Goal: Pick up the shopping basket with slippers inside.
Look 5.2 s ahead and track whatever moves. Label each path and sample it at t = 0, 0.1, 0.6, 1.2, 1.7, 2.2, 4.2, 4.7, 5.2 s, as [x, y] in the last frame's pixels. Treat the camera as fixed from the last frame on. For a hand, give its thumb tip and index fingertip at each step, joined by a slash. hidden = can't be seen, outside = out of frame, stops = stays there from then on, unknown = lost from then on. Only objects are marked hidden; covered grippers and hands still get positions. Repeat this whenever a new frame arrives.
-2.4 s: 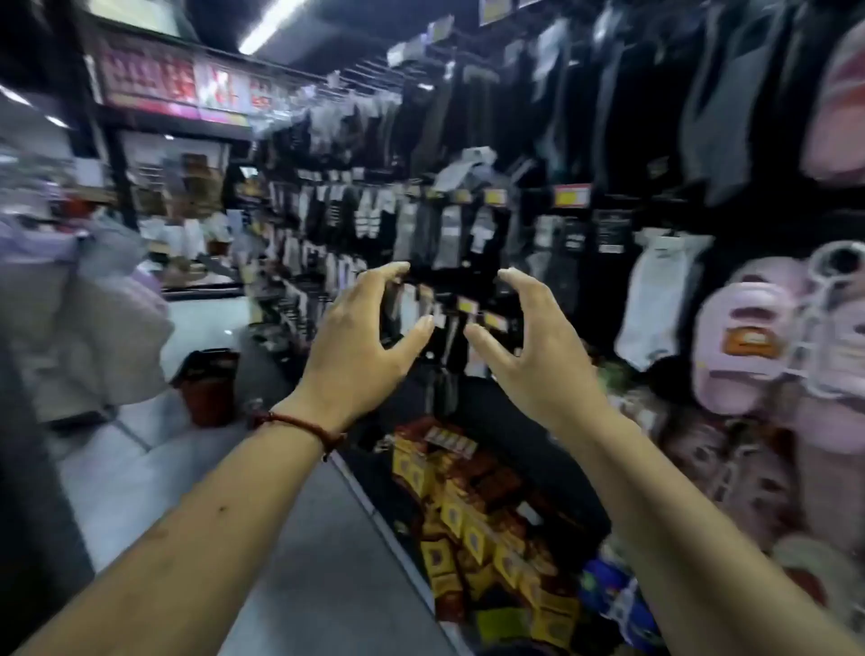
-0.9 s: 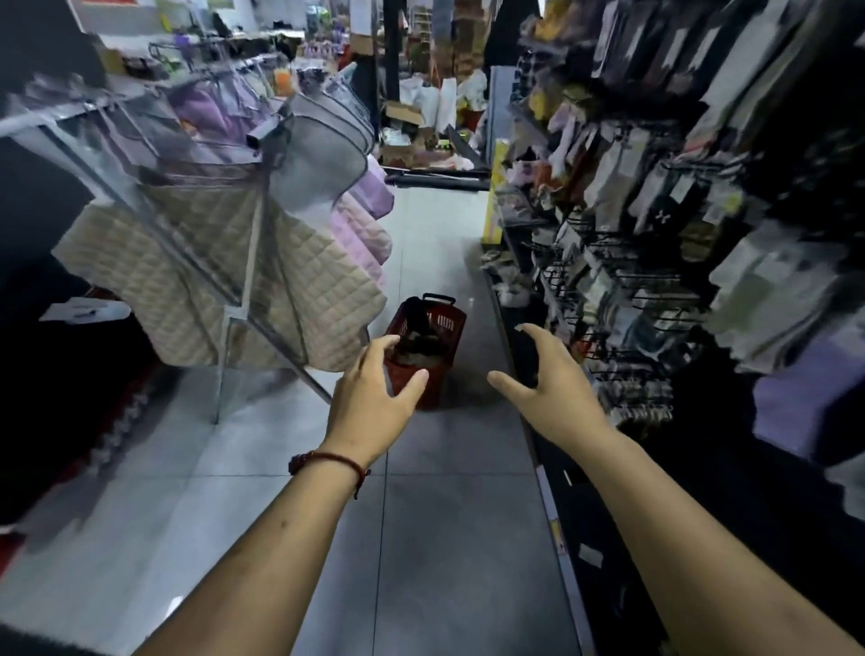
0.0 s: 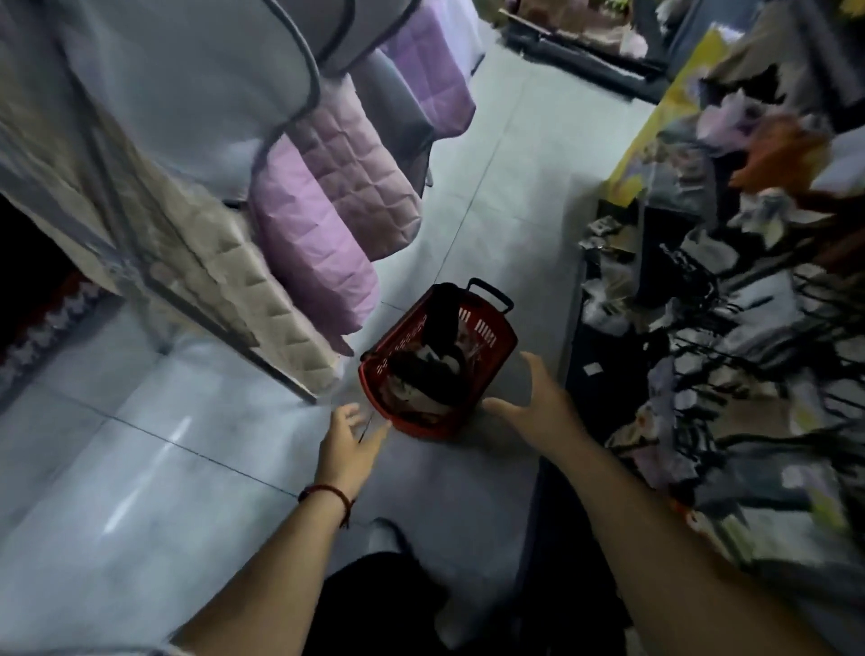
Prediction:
red shopping basket: [438, 363] [438, 363] [437, 367] [430, 393] [336, 532] outside hidden hidden hidden
left hand: [390, 424]/[364, 409] [390, 413]/[363, 409] [400, 399]/[379, 408] [393, 420]/[394, 420] outside outside unknown
right hand: [484, 399]/[523, 352] [485, 370]/[519, 330] [485, 324]/[495, 306] [480, 332]/[482, 328] [378, 433]/[378, 418] outside unknown

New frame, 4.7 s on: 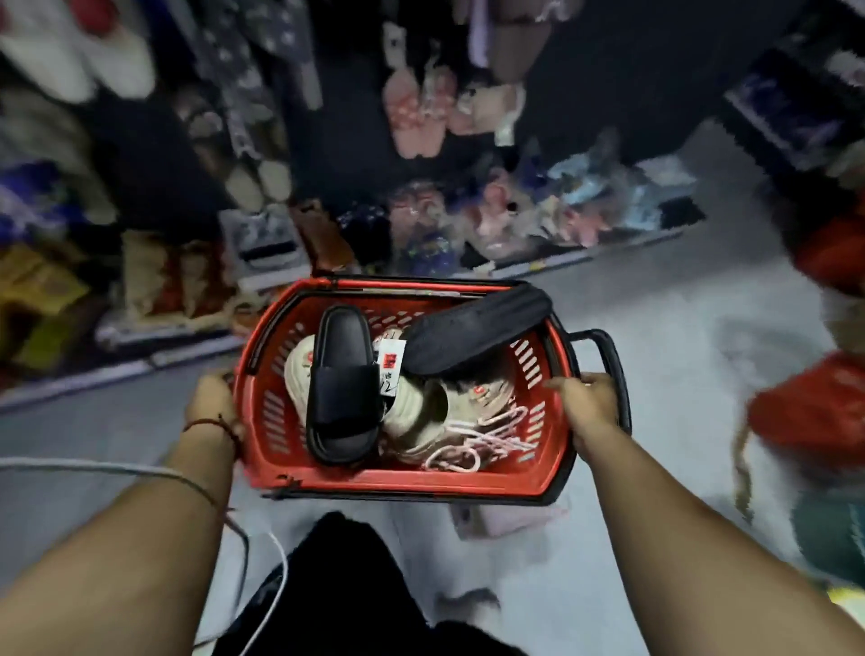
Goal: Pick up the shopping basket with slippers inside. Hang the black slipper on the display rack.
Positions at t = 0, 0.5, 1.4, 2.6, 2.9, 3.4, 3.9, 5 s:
red shopping basket: [292, 429] [313, 375] [310, 461] [324, 472] stops
black slipper with tag: [343, 385] [343, 385] [343, 385] [296, 517] [291, 517] [280, 504] [249, 484] [276, 480]
white plastic shoe hanger: hidden hidden hidden hidden [348, 432] [344, 434] [316, 441] [327, 438]

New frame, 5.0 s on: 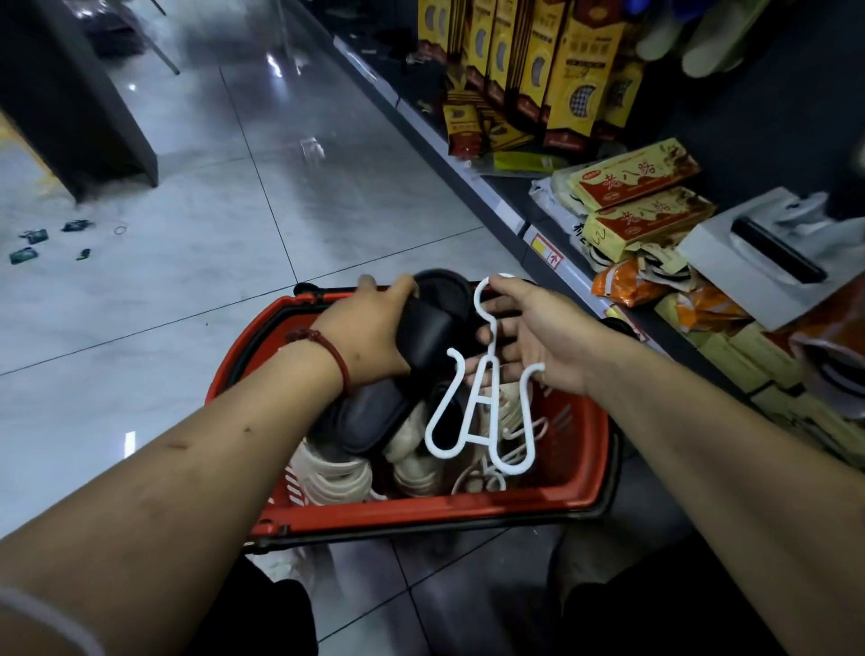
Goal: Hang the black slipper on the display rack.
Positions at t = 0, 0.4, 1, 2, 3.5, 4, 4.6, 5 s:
black slipper with tag: [403, 358] [406, 376] [405, 392] [384, 387] [344, 370] [328, 372] [277, 397] [285, 397]
black slipper: [485, 322] [485, 322] [485, 322] [507, 317] [490, 335] [447, 321] [417, 395] [419, 407]
white plastic shoe hanger: [487, 385] [479, 381] [464, 337] [431, 347] [391, 313] [365, 305] [320, 335] [332, 339]
left hand: [413, 364]/[413, 295] [423, 366]/[397, 300] [452, 361]/[431, 324] [419, 323]/[389, 333] [373, 281]/[348, 311] [342, 277]/[318, 309] [300, 308]/[270, 337] [314, 320]/[290, 345]
right hand: [484, 284]/[478, 317] [477, 266]/[472, 310] [481, 225]/[465, 262] [478, 337]/[469, 308] [480, 327]/[513, 319] [446, 349]/[442, 311] [414, 387]/[419, 321] [399, 386]/[376, 331]

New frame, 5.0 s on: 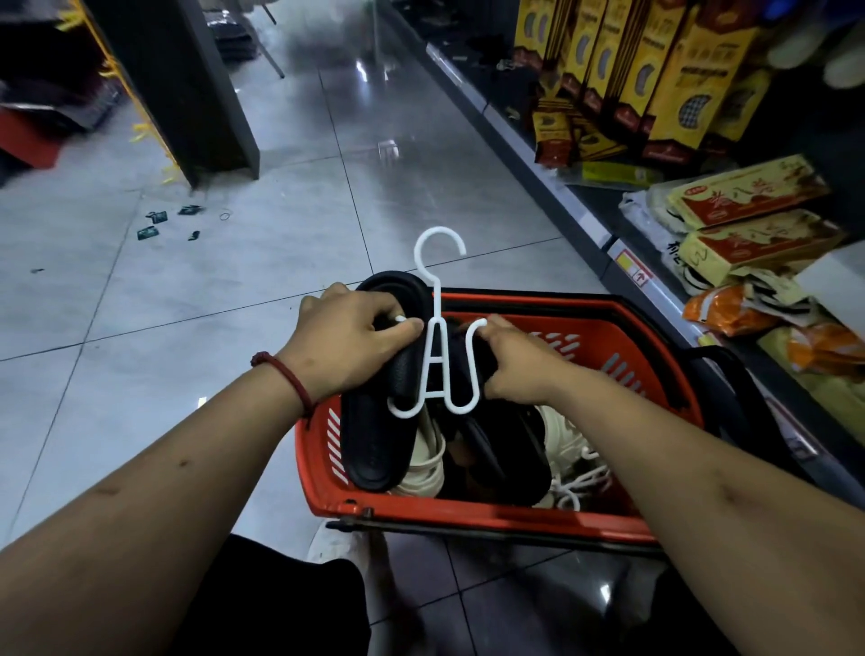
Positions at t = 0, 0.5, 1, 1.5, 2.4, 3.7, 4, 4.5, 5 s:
black slipper with tag: [383, 385] [403, 378] [399, 355] [430, 340] hidden hidden hidden hidden hidden
black slipper: [497, 413] [495, 338] [502, 347] [529, 352] hidden hidden hidden hidden hidden
white plastic shoe hanger: [437, 335] [467, 333] [455, 306] [488, 294] hidden hidden hidden hidden hidden
left hand: [422, 315]/[395, 336] [451, 305]/[421, 320] [439, 276]/[416, 297] [463, 268]/[447, 284] outside unknown
right hand: [484, 390]/[464, 332] [519, 333]/[519, 266] [518, 356]/[505, 274] [524, 310]/[528, 304] outside unknown

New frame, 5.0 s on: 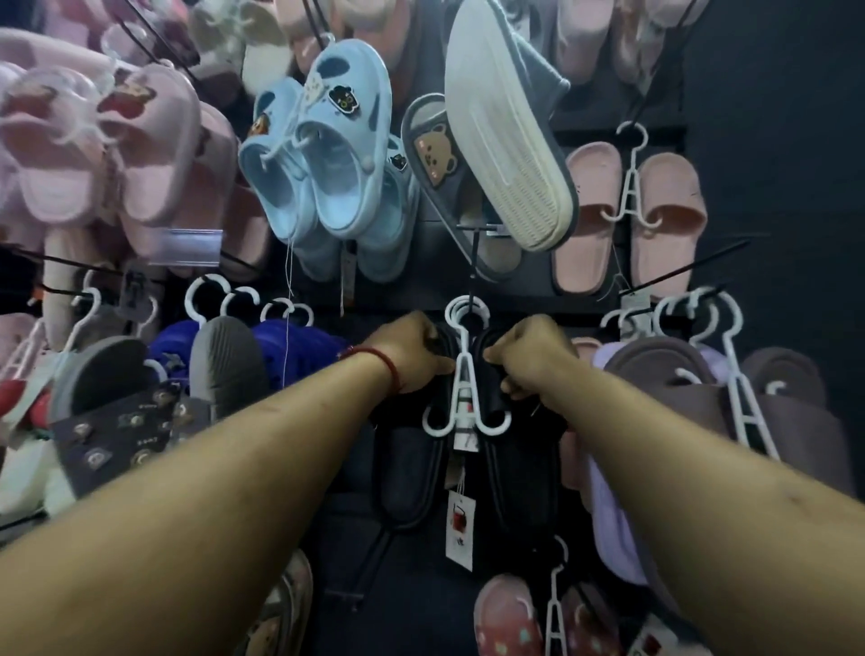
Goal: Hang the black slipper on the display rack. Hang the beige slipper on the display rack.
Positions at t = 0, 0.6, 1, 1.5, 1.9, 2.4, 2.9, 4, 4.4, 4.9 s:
black slipper with tag: [412, 426] [395, 445] [373, 522] hidden hidden hidden hidden hidden hidden hidden
black slipper: [520, 426] [514, 446] [534, 541] hidden hidden hidden hidden hidden hidden hidden
white plastic shoe hanger: [465, 372] [454, 393] [443, 472] hidden hidden hidden hidden hidden hidden hidden
left hand: [456, 364]/[434, 350] [406, 490]/[388, 412] outside unknown
right hand: [486, 351]/[495, 363] [473, 413]/[491, 368] outside/[229, 564] unknown

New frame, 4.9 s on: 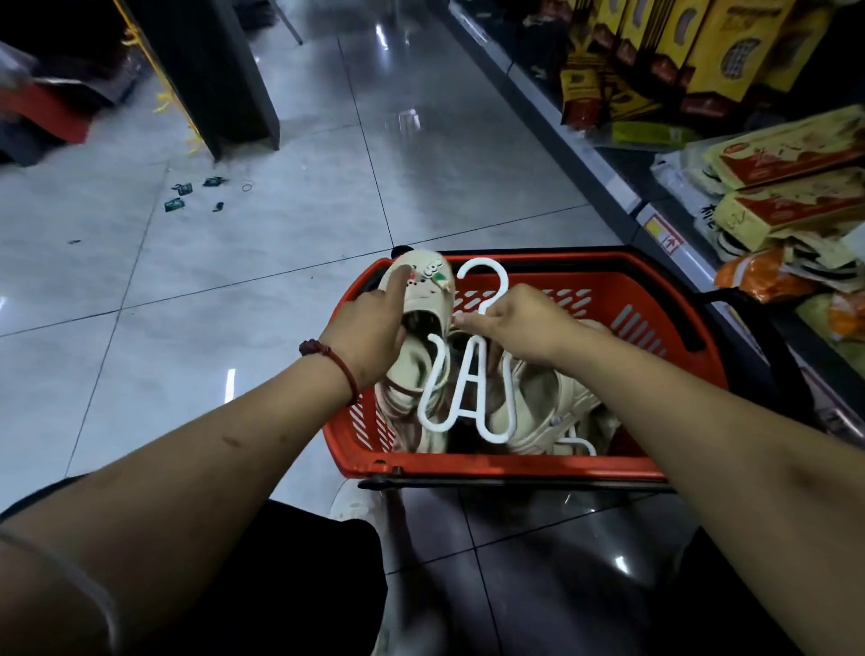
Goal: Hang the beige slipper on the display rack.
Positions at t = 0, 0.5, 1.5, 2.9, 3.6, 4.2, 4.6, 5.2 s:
white plastic shoe hanger: [473, 358] [512, 291] [476, 366] [499, 379] [502, 331] [477, 283] [459, 253] [427, 265]
beige clog slipper with charms: [416, 318] [450, 314] [391, 300] [448, 377] [460, 360] [443, 323] [417, 292] [377, 297]
left hand: [397, 320]/[406, 267] [427, 332]/[446, 255] [374, 293]/[382, 240] [436, 335]/[420, 333] [453, 315]/[460, 315] [455, 282]/[442, 286] [451, 282]/[433, 205] [434, 272]/[412, 272]
right hand: [455, 319]/[518, 331] [511, 233]/[520, 280] [454, 335]/[484, 350] [488, 349]/[496, 362] [484, 297]/[496, 315] [464, 250]/[467, 266] [452, 223]/[453, 239] [474, 227]/[470, 232]

